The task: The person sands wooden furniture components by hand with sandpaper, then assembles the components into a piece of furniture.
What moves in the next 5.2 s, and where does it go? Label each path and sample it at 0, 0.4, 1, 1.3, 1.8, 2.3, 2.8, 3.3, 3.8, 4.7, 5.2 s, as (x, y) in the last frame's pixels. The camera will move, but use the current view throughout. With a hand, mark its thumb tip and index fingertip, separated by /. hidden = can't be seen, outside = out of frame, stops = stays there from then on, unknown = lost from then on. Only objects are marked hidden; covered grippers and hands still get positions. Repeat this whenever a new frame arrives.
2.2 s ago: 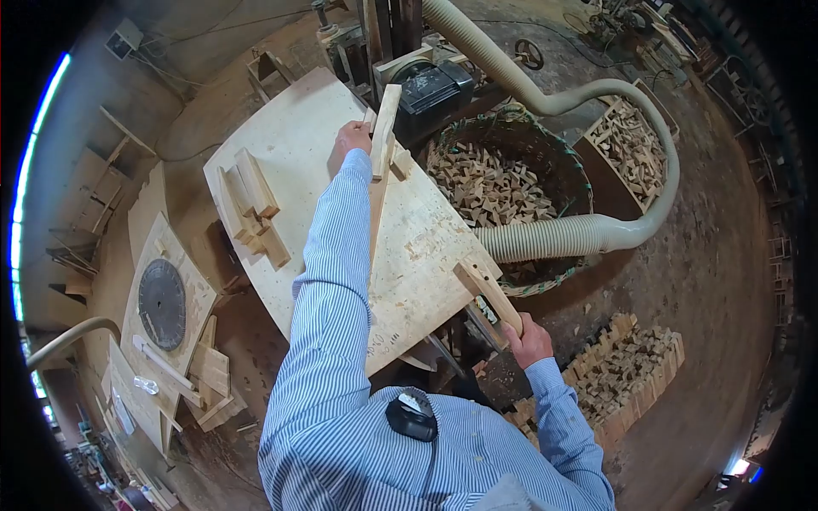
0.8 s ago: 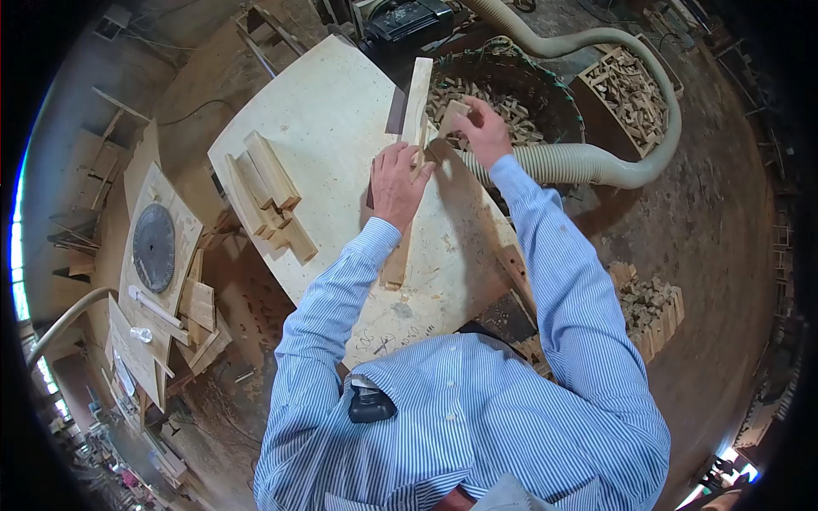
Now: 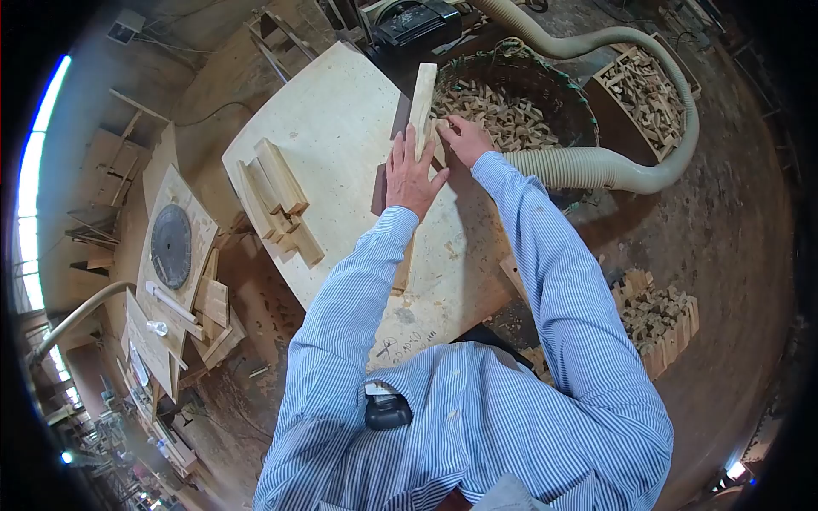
sliding plywood jig table with wooden handle: (364, 204) (364, 204) (386, 202) (383, 181) (367, 161) (348, 135) (336, 124) (344, 132) (315, 153) (354, 189) (353, 196)
short wooden block: (436, 128) (436, 128) (415, 104) (406, 94) (386, 76) (360, 55) (346, 45) (351, 59) hidden hidden hidden
short wooden block: (254, 199) (254, 199) (254, 199) (254, 199) (254, 199) (254, 199) (254, 199) (254, 199) (254, 199) (217, 161) (327, 115)
right hand: (439, 126)/(447, 116) (514, 216)/(521, 192) (523, 307)/(532, 292) (512, 287)/(522, 273) (495, 260)/(506, 247) (463, 217)/(476, 206) (441, 190)/(455, 183) (450, 204)/(466, 195) (486, 252)/(497, 241) (512, 292)/(523, 284) (511, 296)/(522, 283)

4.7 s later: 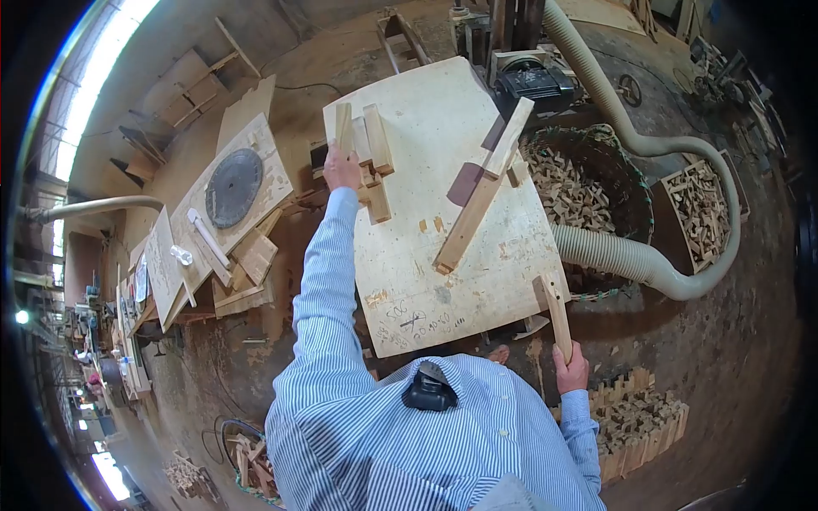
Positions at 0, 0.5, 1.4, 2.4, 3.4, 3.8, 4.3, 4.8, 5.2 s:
sliding plywood jig table with wooden handle: (450, 211) (448, 216) (455, 210) (444, 174) (451, 191) (449, 213) (454, 220) (460, 202) (449, 172)
short wooden block: (343, 132) (476, 144) (499, 135) (481, 97) (491, 114) (492, 147) (502, 140) (498, 120) (480, 91)
left hand: (357, 158)/(337, 145) (467, 167)/(457, 149) (485, 147)/(479, 137) (469, 116)/(465, 107) (471, 132)/(470, 116) (460, 154)/(458, 143) (482, 154)/(477, 144) (482, 133)/(475, 124) (470, 110)/(464, 102)
right hand: (557, 347)/(566, 343) (556, 350)/(566, 342) (554, 350)/(564, 342) (544, 307)/(555, 300) (548, 323)/(558, 318) (551, 351)/(562, 345) (550, 359)/(560, 352) (547, 341)/(558, 334) (540, 306)/(551, 301)

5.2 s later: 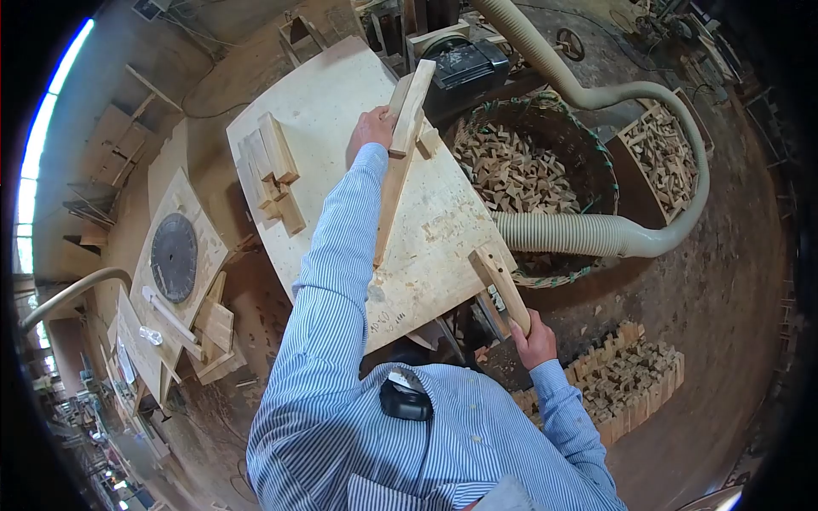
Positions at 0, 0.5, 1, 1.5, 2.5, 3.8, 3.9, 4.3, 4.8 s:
sliding plywood jig table with wooden handle: (383, 195) (374, 183) (375, 212) (389, 241) (396, 225) (372, 211) (375, 218) (389, 243) (400, 248)
short wooden block: (399, 98) (384, 89) (396, 110) (415, 142) (410, 117) (393, 106) (397, 110) (416, 137) (422, 138)
left hand: (394, 115)/(385, 106) (385, 99)/(377, 92) (397, 122)/(390, 115) (409, 159)/(400, 148) (408, 128)/(397, 121) (394, 113)/(387, 106) (397, 120)/(389, 112) (406, 155)/(400, 140) (418, 147)/(412, 148)
right hand: (513, 322)/(524, 311) (502, 299)/(514, 289) (515, 329)/(526, 319) (528, 359)/(538, 346) (518, 354)/(529, 344) (512, 327)/(523, 317) (515, 336)/(526, 325) (527, 363)/(537, 350) (528, 371)/(539, 361)

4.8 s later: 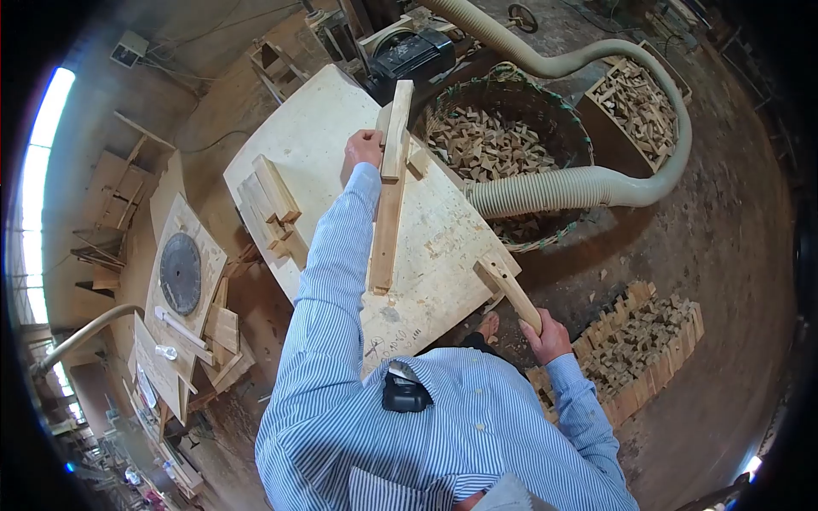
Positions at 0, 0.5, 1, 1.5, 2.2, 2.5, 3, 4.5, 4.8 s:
sliding plywood jig table with wooden handle: (376, 220) (376, 216) (352, 179) (341, 162) (354, 206) (363, 224) (376, 229) (337, 164) (338, 172)
short wooden block: (382, 123) (378, 114) (356, 88) (346, 84) (359, 108) (374, 128) (384, 122) (347, 80) (352, 83)
left hand: (380, 130)/(376, 133) (375, 120)/(371, 123) (354, 95)/(352, 98) (345, 85)/(342, 87) (357, 114)/(352, 107) (368, 133)/(361, 130) (378, 127)/(375, 130) (344, 79)/(343, 83) (349, 85)/(348, 88)
right hand: (524, 324)/(535, 314) (517, 323)/(528, 311) (492, 285)/(505, 274) (475, 257)/(488, 249) (504, 305)/(517, 294) (517, 326)/(528, 315) (522, 335)/(533, 321) (473, 260)/(486, 251) (482, 269)/(496, 261)

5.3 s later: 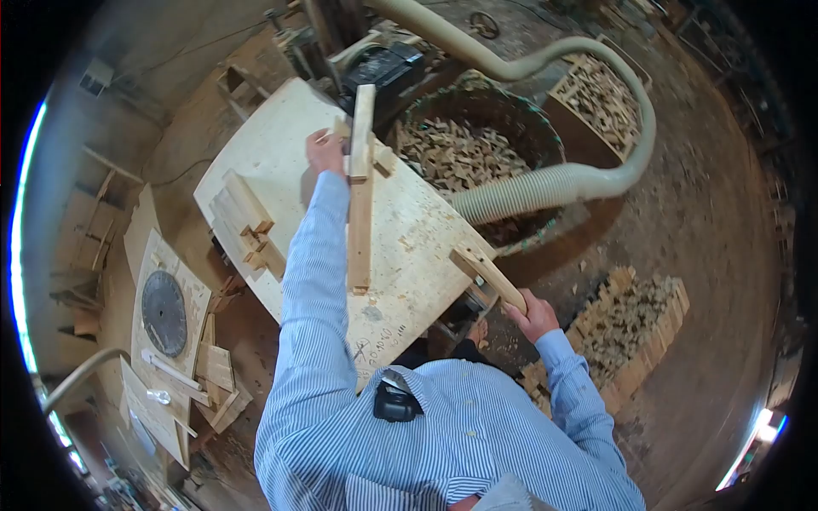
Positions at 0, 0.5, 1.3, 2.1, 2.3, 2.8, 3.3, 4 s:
sliding plywood jig table with wooden handle: (349, 230) (379, 261) (379, 261) (345, 266) (345, 262) (359, 257) (368, 254) (367, 238)
short wooden block: (339, 132) (500, 315) hidden hidden hidden hidden hidden hidden
short wooden block: (248, 201) (248, 201) (248, 201) (256, 206) (276, 201) (360, 156) stops
left hand: (339, 135)/(329, 130) (483, 321)/(485, 306) (388, 305)/(380, 291) (280, 235)/(260, 224) (284, 236)/(270, 216) (356, 191)/(345, 167) (363, 182)/(354, 167) (364, 171)/(354, 166)
right hand: (507, 306)/(516, 292) (507, 323)/(510, 295) (542, 281)/(539, 264) (508, 311)/(518, 289) stops

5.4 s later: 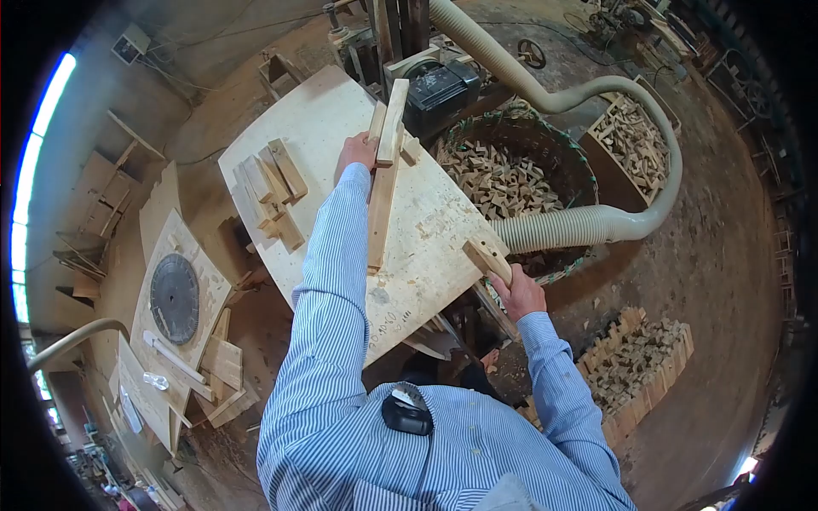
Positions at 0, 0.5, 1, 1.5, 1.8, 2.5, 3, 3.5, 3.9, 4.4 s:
sliding plywood jig table with wooden handle: (371, 213) (390, 243) (413, 265) (417, 266) (418, 264) (404, 228) (382, 212) (381, 230) (400, 252) (410, 264)
short wooden block: (376, 125) (389, 146) (415, 167) (418, 169) (416, 163) (399, 136) (378, 122) (386, 129) (398, 151) (414, 172)
left hand: (376, 138)/(368, 133) (394, 166)/(384, 151) (421, 196)/(407, 191) (415, 194)/(403, 188) (417, 185)/(404, 181) (399, 150)/(386, 150) (380, 131)/(371, 131) (386, 142)/(377, 139) (395, 168)/(386, 153) (408, 188)/(402, 188)
right hand: (494, 276)/(511, 276) (521, 309)/(534, 308) (538, 332)/(550, 332) (538, 333)/(548, 331) (537, 333)/(548, 331) (520, 300)/(531, 301) (497, 272)/(511, 275) (508, 285)/(522, 289) (527, 314)/(540, 316) (536, 335)/(546, 333)

